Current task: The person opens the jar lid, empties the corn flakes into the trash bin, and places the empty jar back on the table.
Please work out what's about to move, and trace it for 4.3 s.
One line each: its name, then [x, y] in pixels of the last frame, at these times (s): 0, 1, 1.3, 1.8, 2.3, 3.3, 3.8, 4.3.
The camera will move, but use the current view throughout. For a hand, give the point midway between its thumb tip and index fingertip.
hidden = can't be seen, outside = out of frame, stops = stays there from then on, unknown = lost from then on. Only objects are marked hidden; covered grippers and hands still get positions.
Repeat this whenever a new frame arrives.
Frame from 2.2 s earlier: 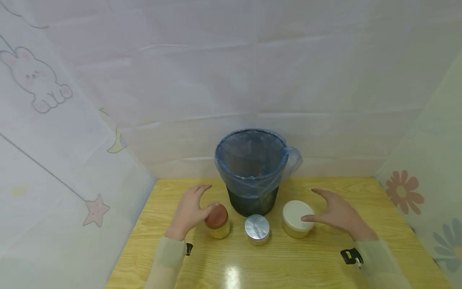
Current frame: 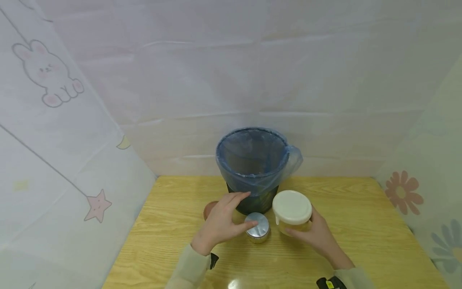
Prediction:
clear plastic jar: [291, 222] [272, 249] [274, 249] [275, 247] [273, 244] [280, 220] [275, 232] [271, 239]
white jar lid: [292, 206] [267, 227] [266, 226] [267, 225] [265, 222] [280, 203] [272, 213] [268, 219]
left hand: [258, 209] [273, 230] [277, 230] [278, 229] [278, 223] [270, 209] [273, 216] [273, 223]
right hand: [297, 215] [271, 240] [268, 241] [267, 236] [266, 230] [282, 210] [275, 220] [270, 228]

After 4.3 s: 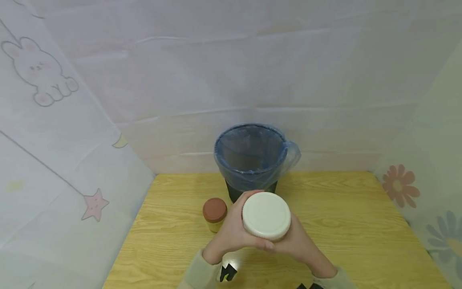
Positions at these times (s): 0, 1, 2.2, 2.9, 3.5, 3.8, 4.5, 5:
clear plastic jar: [270, 234] [277, 226] [279, 226] [271, 234] [273, 234] [279, 228] [273, 234] [271, 238]
white jar lid: [266, 215] [276, 207] [278, 206] [268, 214] [271, 214] [278, 208] [270, 214] [266, 217]
left hand: [272, 218] [266, 209] [264, 217] [270, 216] [267, 219] [264, 221] [268, 217] [271, 222]
right hand: [269, 223] [278, 214] [279, 214] [271, 221] [273, 221] [279, 217] [273, 222] [269, 224]

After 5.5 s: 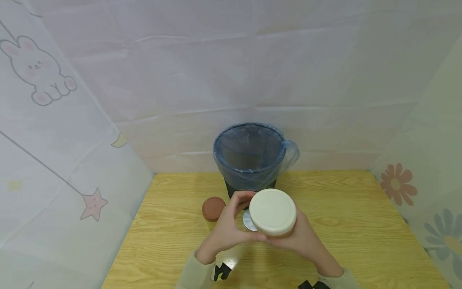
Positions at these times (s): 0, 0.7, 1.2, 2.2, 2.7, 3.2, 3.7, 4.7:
clear plastic jar: [274, 230] [271, 234] [274, 236] [275, 218] [282, 210] [288, 202] [294, 190] [291, 155]
white jar lid: [273, 211] [266, 216] [263, 218] [246, 203] [242, 202] [240, 203] [241, 207] [242, 208]
left hand: [265, 216] [269, 217] [271, 222] [254, 205] [249, 203] [248, 203] [247, 209] [249, 210]
right hand: [275, 218] [269, 222] [267, 224] [274, 221] [286, 213] [293, 205] [299, 193] [301, 158]

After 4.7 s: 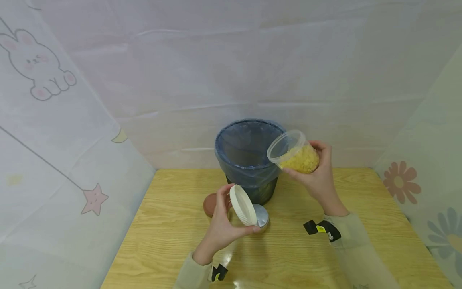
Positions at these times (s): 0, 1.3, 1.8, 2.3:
clear plastic jar: [293, 153] [283, 141] stops
right hand: [304, 156] [294, 141] stops

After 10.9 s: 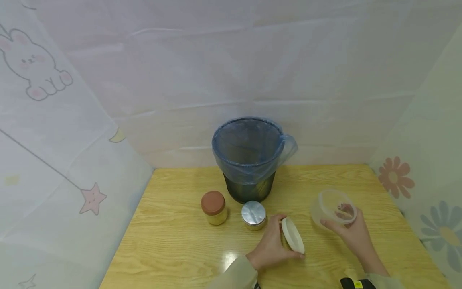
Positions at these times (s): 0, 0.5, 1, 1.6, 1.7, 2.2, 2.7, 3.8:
white jar lid: [293, 235] [292, 224] [294, 219] stops
left hand: [301, 235] [296, 226] [296, 221] [294, 219] [294, 220] [297, 208] [288, 198] [262, 210]
right hand: [339, 212] [339, 220] [342, 221] [342, 219] [343, 219] [347, 210] [346, 202] [302, 205]

